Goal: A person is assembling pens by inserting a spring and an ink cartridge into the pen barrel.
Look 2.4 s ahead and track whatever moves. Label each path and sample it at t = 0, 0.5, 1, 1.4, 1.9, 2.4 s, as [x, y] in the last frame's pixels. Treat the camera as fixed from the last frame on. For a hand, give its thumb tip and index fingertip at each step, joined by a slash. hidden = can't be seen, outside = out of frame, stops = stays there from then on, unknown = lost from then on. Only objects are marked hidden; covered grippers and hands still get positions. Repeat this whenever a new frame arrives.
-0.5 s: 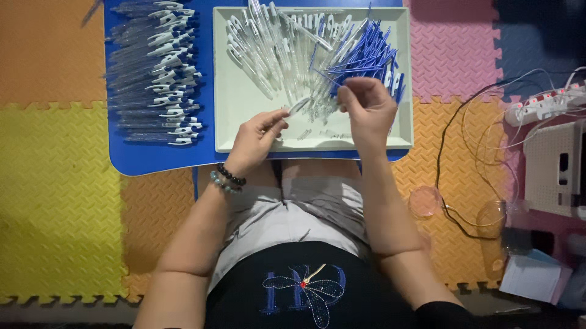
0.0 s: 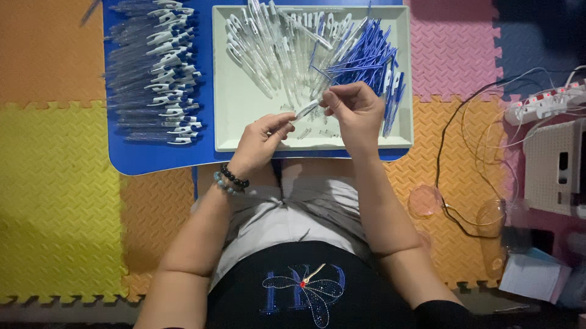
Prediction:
clear pen barrel with white clip: [299, 115] [300, 114] [291, 98] [286, 101] [291, 105] [299, 109]
blue ink cartridge: hidden hidden hidden [350, 72] [346, 89] [346, 81]
left hand: [291, 125]/[297, 115] [294, 125]/[300, 114] [285, 111]/[289, 92] [282, 112]/[287, 97] [284, 115]/[291, 101] [290, 120]/[296, 107]
right hand: [324, 93]/[331, 92] [323, 96]/[327, 95] [354, 96]/[357, 91] [361, 86]/[364, 84] [376, 81]/[373, 85] [361, 71]/[369, 70]

